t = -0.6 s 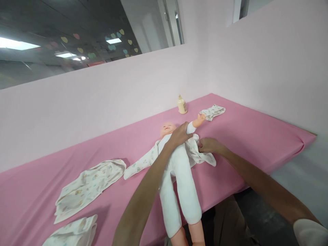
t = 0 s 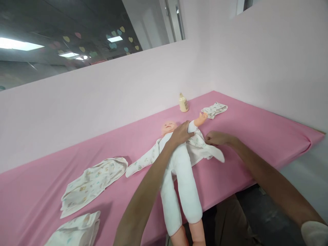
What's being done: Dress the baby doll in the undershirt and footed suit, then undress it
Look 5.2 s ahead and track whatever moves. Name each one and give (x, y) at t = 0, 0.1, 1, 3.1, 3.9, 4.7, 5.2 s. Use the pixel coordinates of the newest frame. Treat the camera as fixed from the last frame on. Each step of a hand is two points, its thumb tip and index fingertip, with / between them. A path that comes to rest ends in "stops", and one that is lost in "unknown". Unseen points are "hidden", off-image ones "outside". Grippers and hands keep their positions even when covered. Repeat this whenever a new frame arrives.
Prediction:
baby doll: (178, 163) (178, 163) (178, 164) (181, 165) (173, 172) stops
white patterned long-sleeved undershirt: (197, 148) (197, 148) (194, 151) (195, 146) (158, 162) (172, 162) (173, 160)
left hand: (193, 133)/(191, 130) (192, 134)/(191, 130) (197, 130)/(193, 121) (194, 139)/(195, 139) (159, 165)/(158, 159) (164, 146)/(160, 147) (162, 143)/(161, 147)
right hand: (206, 145)/(213, 144) (210, 140)/(215, 140) (197, 145)/(193, 147) (194, 136)/(190, 131) (175, 136)/(176, 138) (189, 137)/(187, 137) (189, 129)/(190, 131)

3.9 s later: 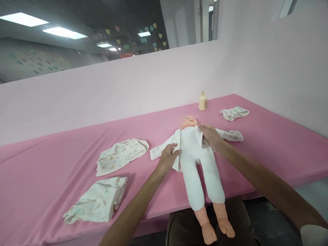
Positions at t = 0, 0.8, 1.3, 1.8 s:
white patterned long-sleeved undershirt: (179, 147) (189, 151) (189, 150) (191, 148)
left hand: (180, 150)/(178, 145) (184, 135)/(180, 136) (182, 132)/(181, 136) unknown
right hand: (197, 127)/(198, 130) (208, 131)/(205, 132) (208, 125)/(209, 127) (194, 128)/(192, 127)

